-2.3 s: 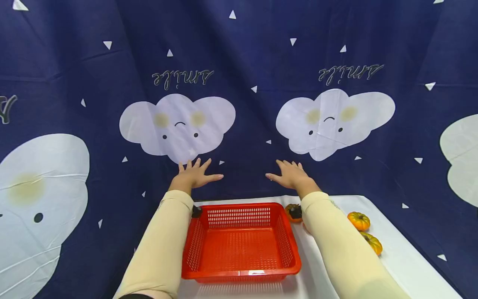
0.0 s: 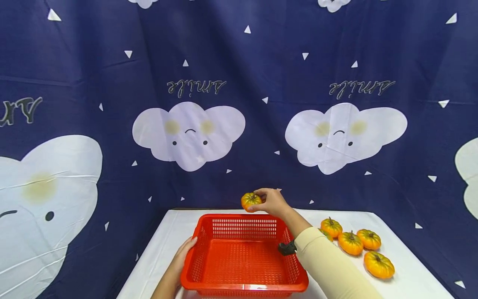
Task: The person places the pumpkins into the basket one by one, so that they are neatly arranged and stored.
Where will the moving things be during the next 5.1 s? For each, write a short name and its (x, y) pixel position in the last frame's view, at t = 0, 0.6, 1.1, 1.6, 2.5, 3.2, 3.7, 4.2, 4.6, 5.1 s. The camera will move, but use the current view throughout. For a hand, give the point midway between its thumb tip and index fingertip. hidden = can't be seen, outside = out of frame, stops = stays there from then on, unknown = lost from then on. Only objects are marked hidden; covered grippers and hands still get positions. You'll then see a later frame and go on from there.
small orange pumpkin: (251, 202) (226, 220) (218, 231) (216, 237) (217, 244) stops
right hand: (252, 202) (226, 221) (218, 232) (216, 238) (217, 246) (224, 215) (285, 195) (316, 219) (318, 228) (318, 232)

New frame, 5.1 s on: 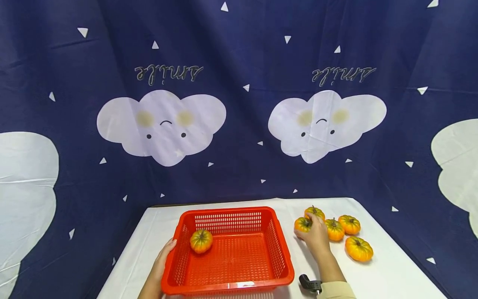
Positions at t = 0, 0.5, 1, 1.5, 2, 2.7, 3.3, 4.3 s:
small orange pumpkin: (303, 227) (302, 226) (301, 223) (299, 218) (299, 214) (292, 214) (284, 215) (267, 222)
right hand: (303, 223) (303, 223) (301, 220) (299, 215) (298, 211) (292, 210) (284, 211) (265, 220)

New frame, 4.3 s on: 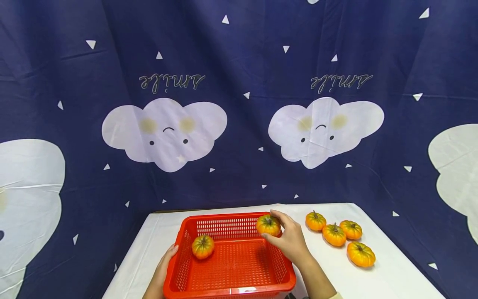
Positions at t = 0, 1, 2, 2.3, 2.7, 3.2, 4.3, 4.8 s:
small orange pumpkin: (268, 226) (256, 248) (253, 250) (249, 254) (242, 261) (233, 258) (212, 266) (203, 259)
right hand: (266, 225) (254, 248) (251, 250) (247, 254) (239, 259) (230, 257) (210, 267) (200, 260)

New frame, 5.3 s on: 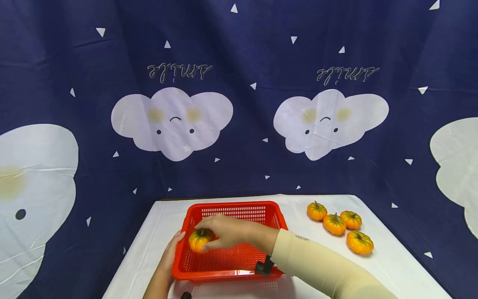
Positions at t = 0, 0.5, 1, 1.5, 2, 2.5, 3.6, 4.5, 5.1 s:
small orange pumpkin: (201, 241) (204, 239) (203, 253) (203, 258) stops
right hand: (199, 240) (202, 239) (201, 251) (201, 259) (202, 256) (218, 216) (308, 189) (315, 208) (314, 209)

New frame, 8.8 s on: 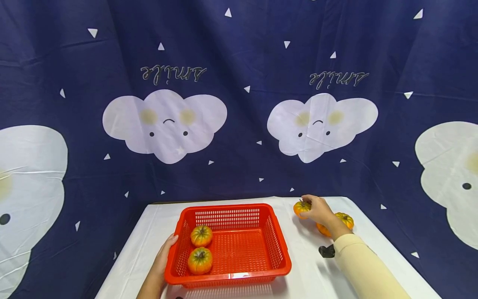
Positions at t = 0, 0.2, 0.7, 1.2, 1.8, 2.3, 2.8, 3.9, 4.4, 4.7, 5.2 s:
small orange pumpkin: (302, 208) (302, 208) (301, 208) (301, 207) (302, 206) (301, 205) (301, 205) (299, 203) (297, 202) stops
right hand: (302, 206) (301, 206) (301, 205) (301, 204) (301, 204) (301, 203) (300, 203) (298, 201) (296, 201) stops

